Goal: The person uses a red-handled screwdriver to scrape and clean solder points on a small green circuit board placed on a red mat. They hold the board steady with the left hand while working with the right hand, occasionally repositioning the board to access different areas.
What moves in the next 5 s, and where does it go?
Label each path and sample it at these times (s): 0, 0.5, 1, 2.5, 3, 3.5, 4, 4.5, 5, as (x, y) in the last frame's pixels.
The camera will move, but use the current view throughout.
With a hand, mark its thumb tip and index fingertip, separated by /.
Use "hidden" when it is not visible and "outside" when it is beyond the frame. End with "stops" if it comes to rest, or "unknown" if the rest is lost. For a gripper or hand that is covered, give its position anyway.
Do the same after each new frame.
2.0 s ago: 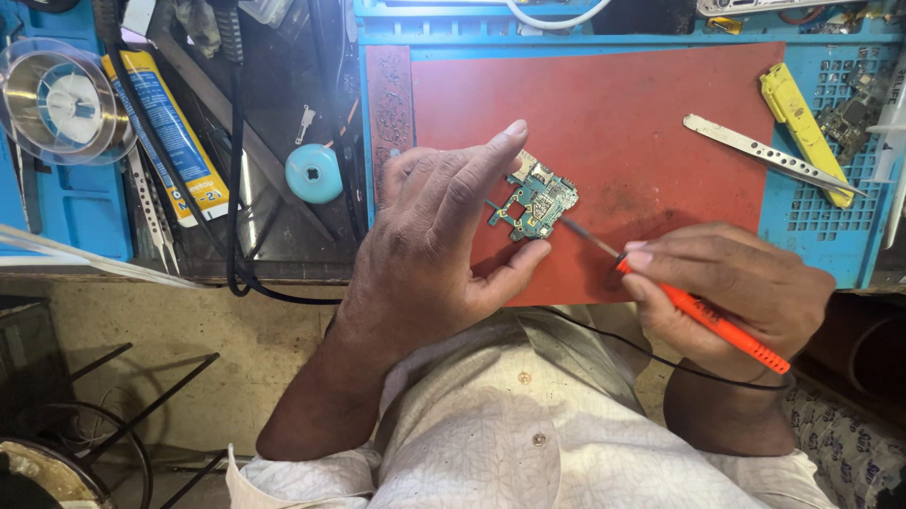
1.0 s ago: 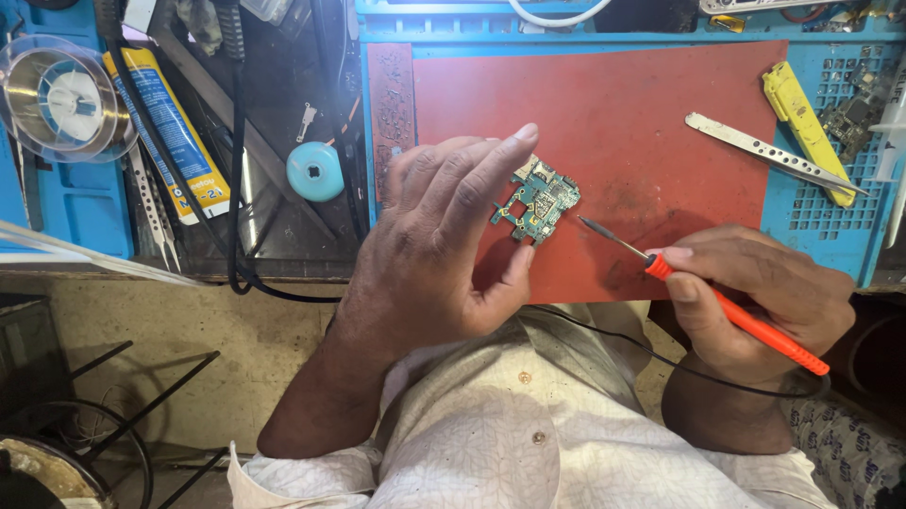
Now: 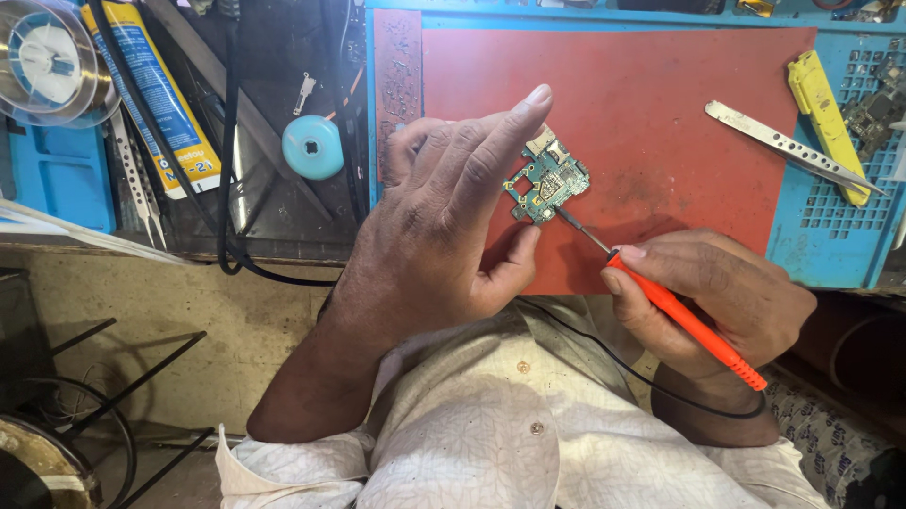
small green circuit board: (548, 177) (557, 176) (569, 186) (591, 200) (595, 200) stops
red-handled corded soldering tool: (664, 300) (674, 296) (681, 305) (707, 321) stops
left hand: (524, 235)/(534, 97) (534, 232)/(548, 94) (544, 240)/(563, 107) (564, 250)/(592, 125) (566, 252)/(593, 128) (567, 251)/(599, 125) stops
right hand: (606, 268)/(634, 247) (617, 261)/(644, 243) (622, 275)/(649, 258) (645, 283)/(671, 269) stops

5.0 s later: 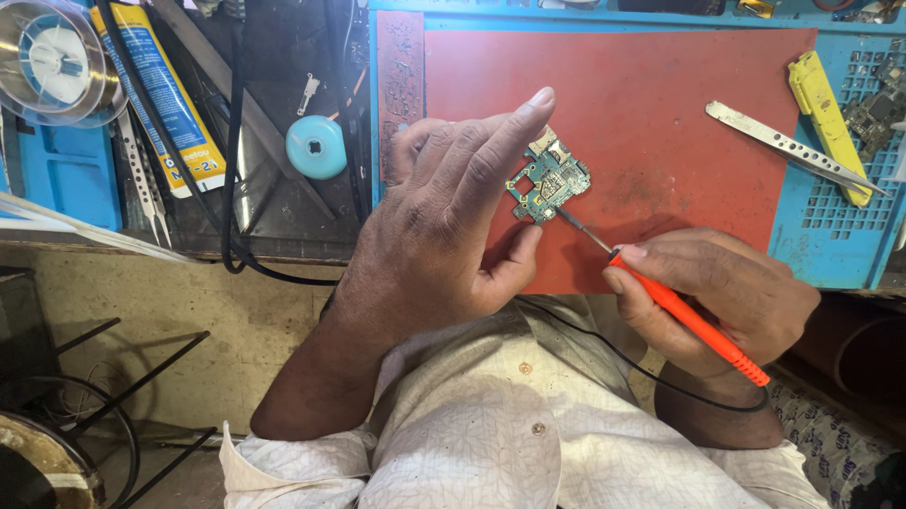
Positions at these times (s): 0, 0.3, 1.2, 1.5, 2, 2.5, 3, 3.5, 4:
small green circuit board: (548, 177) (549, 176) (551, 175) (552, 174) (550, 173) (550, 169) (542, 187) (559, 205) (563, 210)
red-handled corded soldering tool: (664, 296) (665, 295) (678, 287) (670, 296) (679, 293) (698, 298) (754, 320) (748, 324) (741, 316)
left hand: (526, 233)/(538, 97) (527, 232)/(540, 97) (532, 228)/(542, 94) (532, 230)/(541, 92) (531, 231)/(527, 119) (531, 235)/(496, 231) (506, 267)/(475, 249) (549, 281)/(514, 233) (556, 281)/(531, 228)
right hand: (608, 265)/(633, 245) (608, 268)/(634, 246) (618, 256)/(646, 239) (612, 267)/(640, 251) (622, 256)/(650, 240) (644, 260)/(670, 249) (749, 277)/(728, 259) (728, 279)/(694, 261) (726, 286)/(688, 265)

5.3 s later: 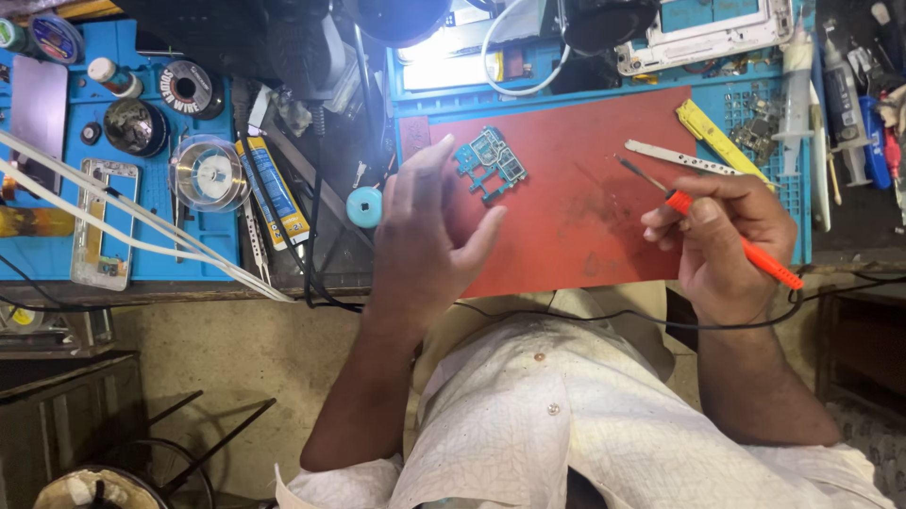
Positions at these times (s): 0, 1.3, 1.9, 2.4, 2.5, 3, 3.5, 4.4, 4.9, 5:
small green circuit board: (490, 161) (523, 181) (522, 185) (522, 185) (521, 183) (522, 182) (523, 181) (521, 176) stops
red-handled corded soldering tool: (711, 223) (611, 198) (602, 205) (598, 209) (585, 225) (576, 232) (572, 230) (575, 221) (583, 217) (594, 208)
left hand: (496, 213)/(445, 135) (517, 225)/(484, 184) (518, 231)/(482, 213) (519, 231)/(481, 216) (518, 231)/(482, 216) (519, 231)/(483, 213) (519, 228)/(485, 208) (519, 225)/(486, 210) stops
right hand: (705, 203)/(686, 195) (555, 185)/(569, 162) (554, 186)/(562, 175) (555, 188)/(560, 179) (543, 205)/(545, 194) (535, 211)/(540, 198) (531, 213)/(536, 196) (536, 208)/(544, 195) (541, 204)/(549, 187) (551, 188)/(562, 179)

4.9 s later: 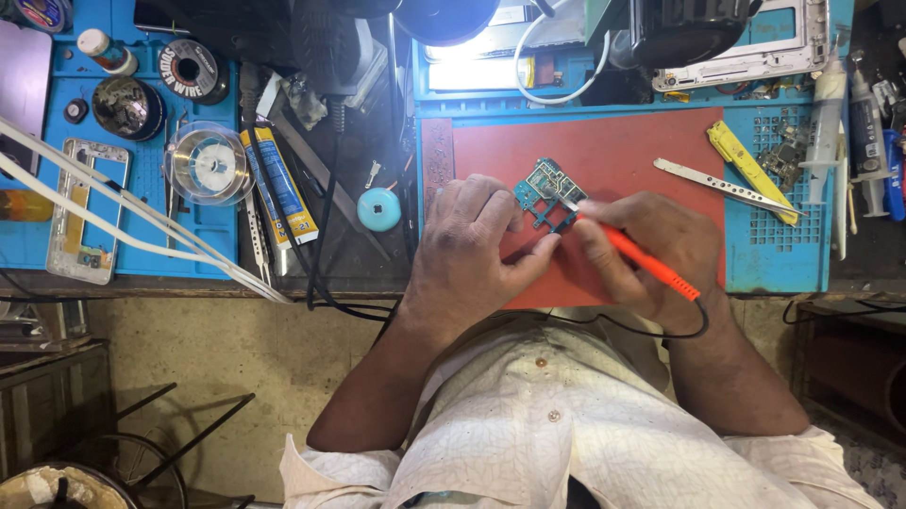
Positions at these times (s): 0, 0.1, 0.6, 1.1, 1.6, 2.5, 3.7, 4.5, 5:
red-handled corded soldering tool: (623, 245) (634, 236) (630, 242) (618, 252) (621, 252) (624, 254) (621, 265) (628, 243) (625, 254)
left hand: (548, 241)/(515, 226) (547, 242)/(514, 225) (548, 242)/(513, 225) (548, 243)/(513, 226) (547, 242)/(513, 227) (547, 243)/(513, 231) (544, 248)/(514, 163) (604, 490)/(639, 488) unknown
right hand: (578, 227)/(588, 212) (589, 211)/(601, 203) (587, 219)/(597, 213) (581, 234)/(590, 226) (582, 231)/(591, 226) (583, 230)/(593, 225) (579, 240)/(586, 229) (593, 229)/(597, 219) (588, 233)/(593, 223)

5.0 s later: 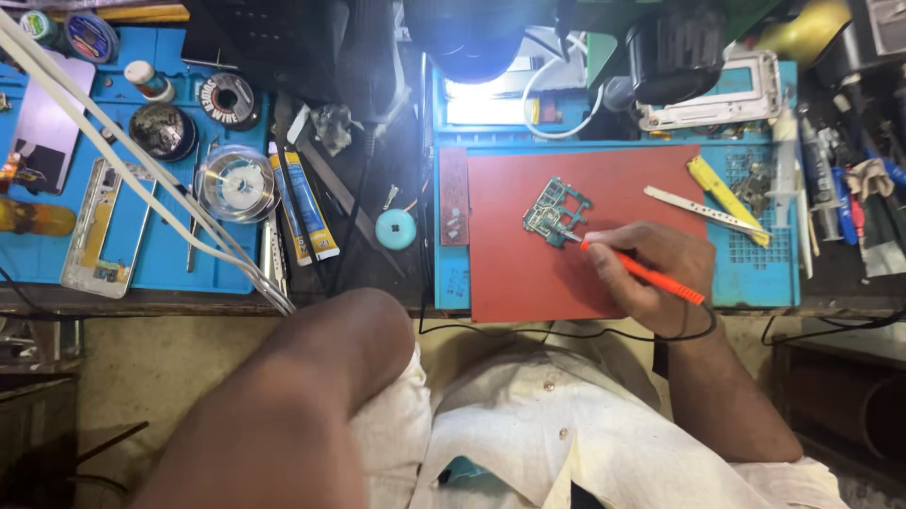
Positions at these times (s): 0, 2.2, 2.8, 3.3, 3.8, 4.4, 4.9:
red-handled corded soldering tool: (631, 266) (600, 282) (631, 275) (634, 270) (631, 265) (635, 267) (634, 278)
right hand: (597, 247)/(601, 239) (574, 277)/(571, 261) (596, 256)/(601, 244) (594, 256)/(600, 240) (595, 253)/(599, 237) (597, 252)/(600, 239) (599, 263)/(600, 248)

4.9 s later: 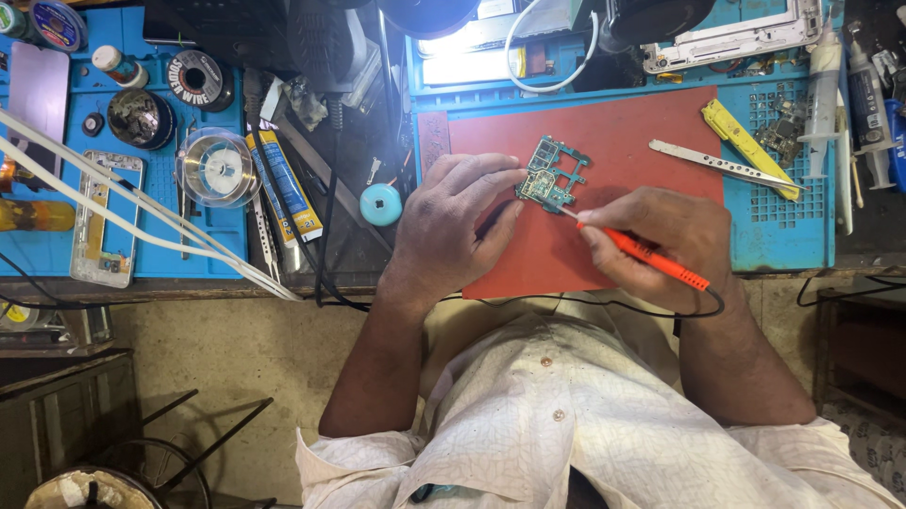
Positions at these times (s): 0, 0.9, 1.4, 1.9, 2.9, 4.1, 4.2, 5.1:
red-handled corded soldering tool: (630, 246) (629, 246) (632, 245) (632, 232) (626, 248) (616, 247) (618, 237) (611, 243)
left hand: (518, 209)/(520, 173) (518, 207)/(521, 176) (519, 208)/(522, 176) (519, 208)/(522, 177) (519, 212)/(519, 187) (538, 221)/(518, 175) stops

